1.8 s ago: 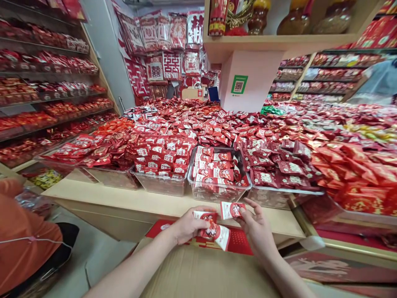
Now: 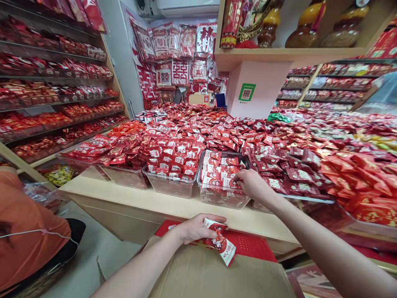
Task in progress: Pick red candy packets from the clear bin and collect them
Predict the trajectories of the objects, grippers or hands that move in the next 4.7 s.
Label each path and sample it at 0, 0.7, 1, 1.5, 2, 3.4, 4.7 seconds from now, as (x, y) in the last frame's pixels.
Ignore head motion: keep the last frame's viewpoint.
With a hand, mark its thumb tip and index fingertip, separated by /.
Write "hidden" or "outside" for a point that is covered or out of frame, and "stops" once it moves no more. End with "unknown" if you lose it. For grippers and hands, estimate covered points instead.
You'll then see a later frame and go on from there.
red and white candy packet: (225, 248) (225, 227) (226, 219) (228, 225) (223, 222) (221, 165) (226, 167)
red and white candy packet: (214, 225) (210, 212) (209, 210) (212, 215) (227, 239) (215, 224) (214, 221)
left hand: (220, 238)/(227, 221) (218, 220)/(220, 204) (221, 217)/(220, 202) (225, 225)/(222, 203) (226, 234)/(224, 206) (218, 232)/(224, 216) (217, 226)/(221, 218)
right hand: (238, 181)/(233, 183) (239, 196)/(237, 197) (228, 224)/(227, 224) (233, 223)/(230, 223) (228, 226)/(226, 221) (220, 165)/(220, 165) (229, 163)/(226, 167)

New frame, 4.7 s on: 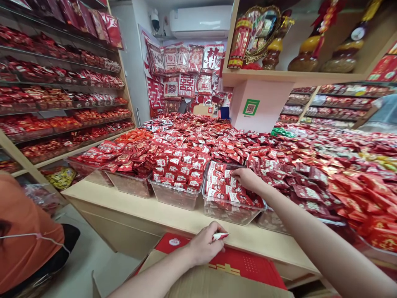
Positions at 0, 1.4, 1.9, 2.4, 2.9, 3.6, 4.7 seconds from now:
red and white candy packet: (220, 237) (225, 227) (225, 229) (228, 224) (225, 232) (219, 174) hidden
left hand: (223, 243)/(227, 234) (224, 227)/(223, 223) (224, 231)/(220, 220) (223, 225)/(221, 212) (225, 234)/(223, 224) (223, 214)/(227, 198) (222, 212)/(227, 198)
right hand: (236, 176)/(232, 179) (231, 229)/(232, 229) (230, 231)/(229, 231) (236, 228)/(237, 234) (229, 234)/(225, 230) (221, 177)/(219, 171) (234, 170)/(237, 171)

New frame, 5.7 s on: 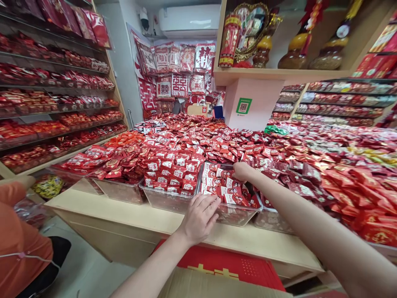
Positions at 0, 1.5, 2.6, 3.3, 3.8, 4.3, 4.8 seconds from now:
left hand: (217, 216)/(222, 200) (215, 215)/(223, 201) (229, 171)/(228, 169) (229, 186)/(231, 170) (228, 178)/(229, 172) (231, 171)/(228, 171) (228, 170)/(227, 170)
right hand: (234, 175)/(235, 173) (227, 170)/(226, 170) (236, 177)/(233, 175) (232, 174)/(233, 170) (236, 171)/(234, 171) (241, 167)/(242, 167) (240, 171)/(241, 171)

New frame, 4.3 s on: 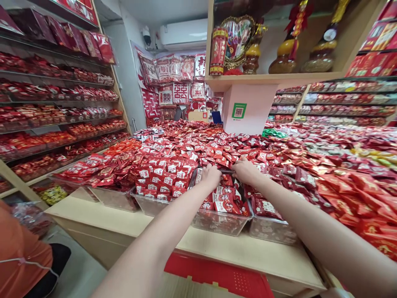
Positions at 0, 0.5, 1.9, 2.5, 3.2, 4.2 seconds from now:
red and white candy packet: hidden (223, 175) (205, 262) (199, 255) (205, 253) (205, 258)
red and white candy packet: hidden hidden (216, 175) (209, 191) (194, 237) (195, 243)
left hand: (224, 177)/(221, 177) (220, 176)/(221, 176) (208, 251)/(214, 256) (202, 246)/(211, 243) (202, 245)/(198, 225) (205, 250)/(202, 226)
right hand: (233, 173)/(235, 172) (232, 177)/(233, 177) (217, 178)/(218, 178) (208, 198)/(207, 193) (208, 255)/(209, 249) (217, 256)/(221, 255)

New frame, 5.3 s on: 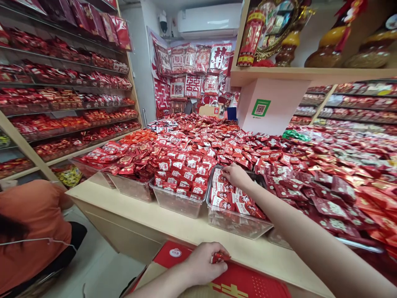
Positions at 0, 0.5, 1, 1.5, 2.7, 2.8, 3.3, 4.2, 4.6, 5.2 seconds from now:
red and white candy packet: (219, 257) (220, 260) (220, 260) (220, 261) (221, 264) (221, 265) (220, 265) (221, 267) stops
left hand: (225, 267)/(229, 259) (225, 268)/(231, 260) (226, 270)/(230, 260) (226, 271)/(231, 263) (226, 275)/(230, 264) (225, 274)/(230, 264) (225, 277)/(229, 265) (225, 280)/(230, 266) stops
right hand: (223, 173)/(223, 172) (242, 181)/(238, 180) (238, 175)/(237, 175) (218, 180)/(216, 178) (223, 188)/(216, 182) (221, 188)/(213, 182) (221, 186)/(215, 180) (227, 176)/(226, 176) (230, 171)/(227, 172) (228, 176)/(227, 176)

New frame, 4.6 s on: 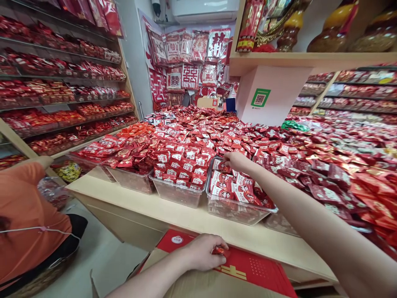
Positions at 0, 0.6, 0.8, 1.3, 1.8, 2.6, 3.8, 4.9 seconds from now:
red and white candy packet: (220, 251) (220, 252) (219, 252) (219, 252) (219, 251) (219, 251) (216, 231) (208, 234)
red and white candy packet: hidden hidden hidden hidden hidden (230, 164) (233, 176) (221, 223)
left hand: (224, 262)/(228, 250) (224, 263)/(228, 251) (224, 263)/(228, 250) (225, 263)/(228, 251) (223, 262)/(228, 250) (222, 262)/(227, 250) (214, 222)/(227, 222) (213, 217)/(223, 219)
right hand: (228, 162)/(225, 163) (226, 167)/(225, 167) (225, 168)/(223, 169) (233, 163)/(228, 161) (236, 167)/(232, 168) (234, 168)/(231, 167) (233, 173)/(235, 176) (234, 178)/(229, 174)

